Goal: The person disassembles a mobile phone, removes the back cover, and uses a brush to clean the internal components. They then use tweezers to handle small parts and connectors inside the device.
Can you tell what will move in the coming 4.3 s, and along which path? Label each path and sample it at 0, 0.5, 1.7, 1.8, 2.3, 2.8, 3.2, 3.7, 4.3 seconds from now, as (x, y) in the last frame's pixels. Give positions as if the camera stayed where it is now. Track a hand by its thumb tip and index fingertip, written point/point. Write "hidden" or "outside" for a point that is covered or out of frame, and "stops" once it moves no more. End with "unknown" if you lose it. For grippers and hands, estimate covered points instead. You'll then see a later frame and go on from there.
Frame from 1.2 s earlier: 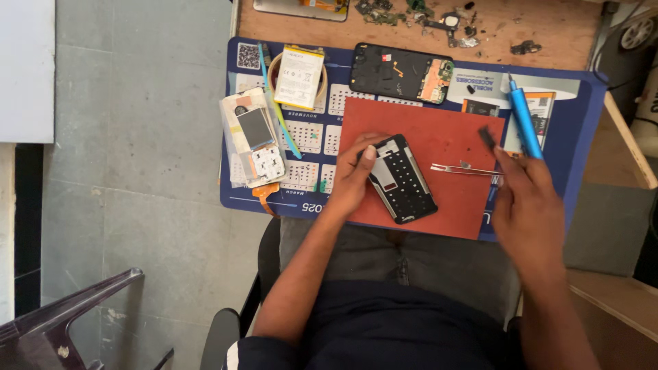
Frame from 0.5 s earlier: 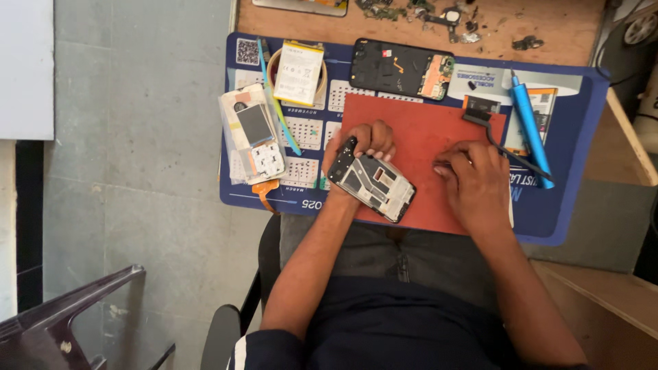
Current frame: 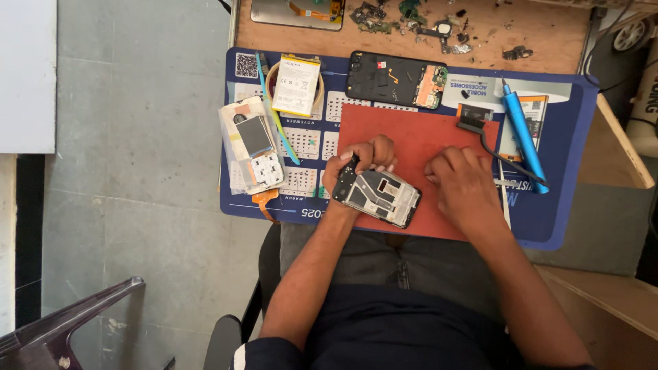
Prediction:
small thin metal blade: hidden (408, 171) (419, 174) (418, 177) (394, 176) (394, 176) (406, 179) (394, 179) (435, 178)
right hand: (433, 175)/(430, 170) (421, 177)/(412, 166) (422, 177)/(419, 170) (422, 178)/(421, 171) (412, 188)/(399, 184) (413, 187)/(400, 184) (413, 181)/(413, 173) (405, 189)/(401, 184) (438, 178)/(439, 172)

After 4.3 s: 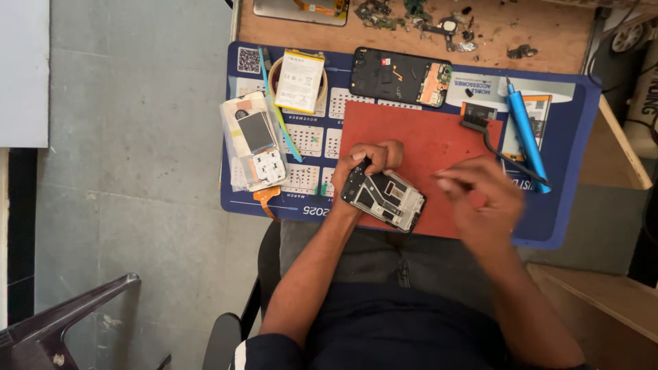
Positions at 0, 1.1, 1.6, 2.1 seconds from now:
black and silver phone frame: (383, 196) (380, 196) (382, 186) (422, 192)
small thin metal blade: (438, 177) (400, 181) (441, 164) (453, 158)
left hand: (358, 158)/(366, 175) (358, 157)/(366, 176) (343, 157)/(359, 172) (388, 173)/(388, 176)
right hand: (441, 177)/(442, 170) (411, 186)/(408, 181) (442, 165)/(445, 160) (463, 159)/(466, 152)

